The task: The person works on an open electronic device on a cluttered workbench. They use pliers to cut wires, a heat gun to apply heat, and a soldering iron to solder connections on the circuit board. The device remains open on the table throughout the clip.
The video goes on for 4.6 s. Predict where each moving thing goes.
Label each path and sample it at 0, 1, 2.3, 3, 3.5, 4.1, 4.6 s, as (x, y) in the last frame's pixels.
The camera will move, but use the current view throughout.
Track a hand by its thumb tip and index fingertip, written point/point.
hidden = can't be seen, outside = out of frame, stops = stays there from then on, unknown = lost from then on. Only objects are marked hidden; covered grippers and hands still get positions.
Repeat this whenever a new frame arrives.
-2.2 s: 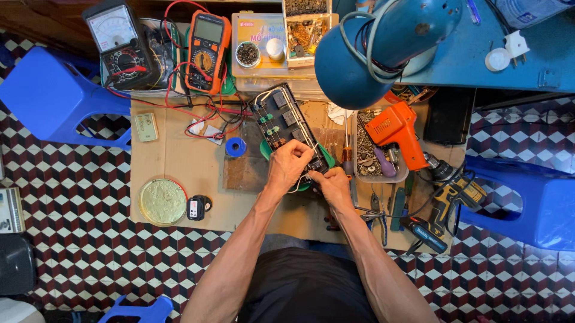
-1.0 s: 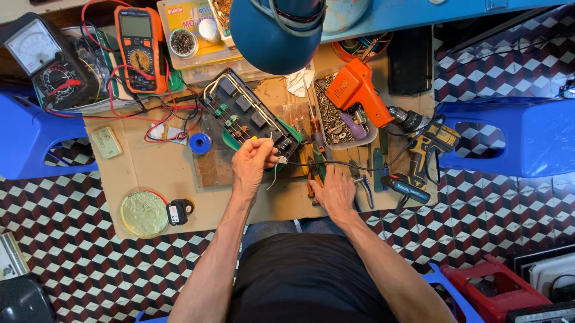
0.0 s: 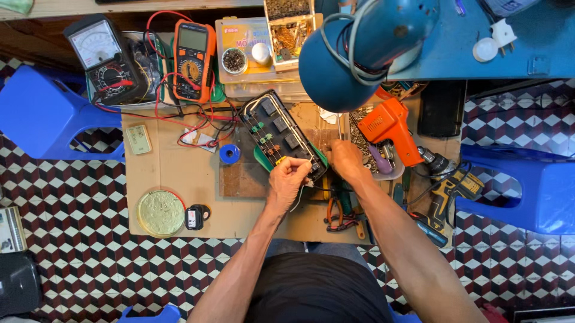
black cord with white wire ends: (307, 182) (307, 180) (319, 166) (324, 166) stops
yellow utility knife: hidden (340, 148) (342, 188) stops
left hand: (309, 164)/(308, 163) (305, 168)/(307, 168) (317, 167)/(316, 168) stops
right hand: (327, 153)/(333, 151) (339, 153)/(339, 150) (331, 197)/(332, 208) (329, 190)/(332, 175) stops

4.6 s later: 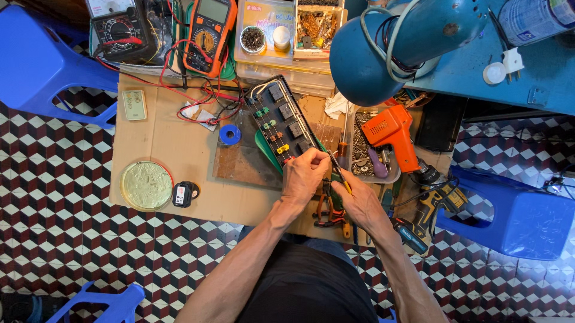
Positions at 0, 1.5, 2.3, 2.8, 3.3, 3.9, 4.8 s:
right hand: (335, 183)/(335, 168) (336, 181)/(338, 172) (327, 178)/(328, 179) (331, 178)/(332, 166) (328, 170)/(321, 175) (353, 156)/(358, 145) (333, 165)/(333, 156)

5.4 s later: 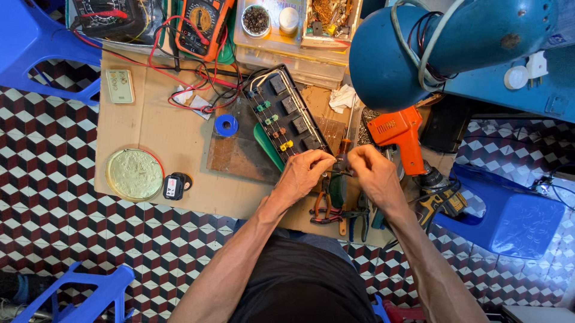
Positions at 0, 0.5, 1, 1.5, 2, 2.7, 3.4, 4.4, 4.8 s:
black cord with white wire ends: (336, 162) (327, 174) (324, 176) (326, 173) (325, 177) (329, 179) (333, 168) (336, 169) (333, 164)
green utility knife: (338, 189) (338, 189) (338, 189) (338, 189) (338, 189) (338, 189) (338, 189) (337, 190) (347, 202)
right hand: (353, 155)/(350, 161) (364, 146)/(359, 151) (383, 166)/(380, 158) (398, 211)/(392, 206) (366, 230)/(369, 222) (357, 215)/(356, 208) (344, 204)/(347, 204) (332, 197)/(344, 192) (347, 215)/(351, 204)

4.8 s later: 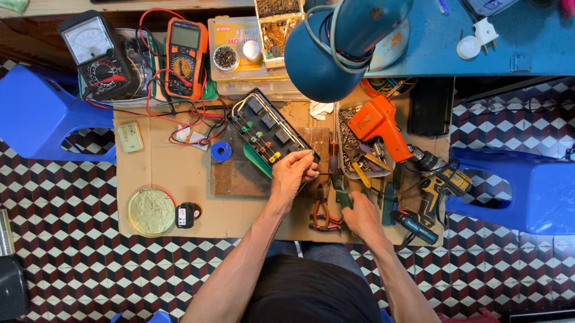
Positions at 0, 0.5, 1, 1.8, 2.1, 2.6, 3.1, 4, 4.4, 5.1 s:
black cord with white wire ends: (314, 159) (318, 144) stops
green utility knife: (343, 196) (359, 188) (347, 191) (351, 187) (351, 187) (351, 186) (351, 188) (353, 185) (357, 183) (358, 181)
left hand: (309, 156)/(313, 153) (319, 151)/(320, 151) (321, 153)/(321, 152) (322, 155)/(323, 153) stops
right hand: (345, 207)/(348, 198) (361, 161)/(346, 152) (332, 165)/(329, 149) (340, 155)/(326, 152) (340, 154)/(327, 146) (337, 152)/(323, 150) (334, 157)/(329, 145) (338, 150)/(325, 146) (344, 146)/(332, 140) (335, 151)/(327, 147)

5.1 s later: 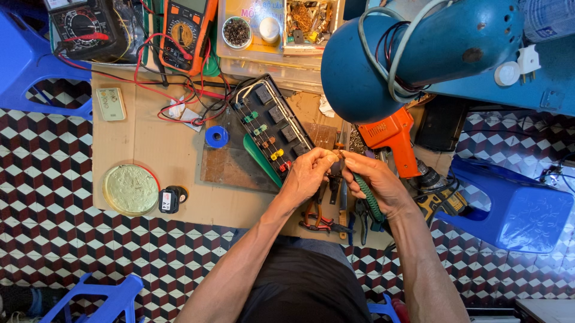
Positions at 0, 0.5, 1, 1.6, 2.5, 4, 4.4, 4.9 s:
open black power strip: (274, 125) (274, 125) (274, 125) (279, 132) (284, 149) (277, 144) stops
black cord with white wire ends: (338, 155) (330, 156) (329, 157) (300, 197) stops
green utility knife: (367, 194) (362, 199) (362, 197) (377, 177) (342, 172) (335, 169) stops
left hand: (332, 156)/(336, 159) (325, 154)/(330, 160) (326, 154)/(329, 164) (292, 161)/(298, 161) (283, 151)/(276, 126) (288, 135)/(285, 123) stops
right hand: (349, 160)/(338, 151) (341, 166)/(335, 148) (341, 164)/(332, 153) (381, 139)/(360, 136) (329, 164)/(339, 154) (326, 155)/(323, 156) (325, 155)/(324, 156) (328, 155)/(334, 151)

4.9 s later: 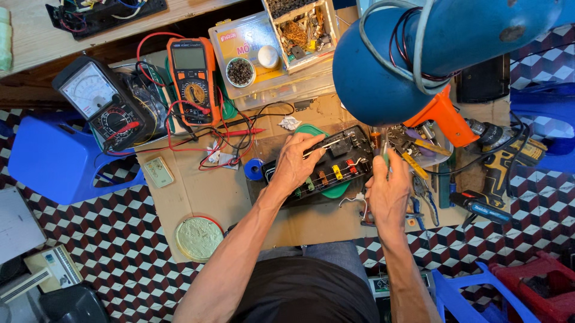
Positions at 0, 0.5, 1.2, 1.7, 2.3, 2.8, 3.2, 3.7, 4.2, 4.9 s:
open black power strip: (318, 165) (317, 167) (316, 167) (314, 170) (315, 179) (321, 189) (323, 200) (309, 205) (290, 212) (290, 212)
green utility knife: (385, 158) (340, 170) (339, 169) (367, 172) (400, 176) (382, 195) (382, 195) (382, 195) (382, 195) hidden
orange soldering gun: (440, 114) (440, 114) (440, 114) (440, 114) (440, 114) (440, 114) (432, 119) (465, 163) (428, 253) (382, 239)
left hand: (322, 152)/(322, 137) (322, 154)/(322, 138) (322, 154)/(321, 138) (324, 152)/(323, 137) (318, 155)/(314, 140) (319, 158)/(316, 142) (320, 171)/(314, 154) (315, 168)/(303, 154) (204, 141)/(220, 141) (270, 127)/(272, 127)
right hand: (374, 160)/(379, 151) (334, 174)/(336, 156) (334, 174)/(336, 159) (338, 161)/(340, 163) (401, 195)/(412, 178) (427, 183)/(445, 164) (441, 142)/(459, 112) (471, 181)/(496, 159) (389, 241)/(397, 227) (353, 232)/(356, 222)

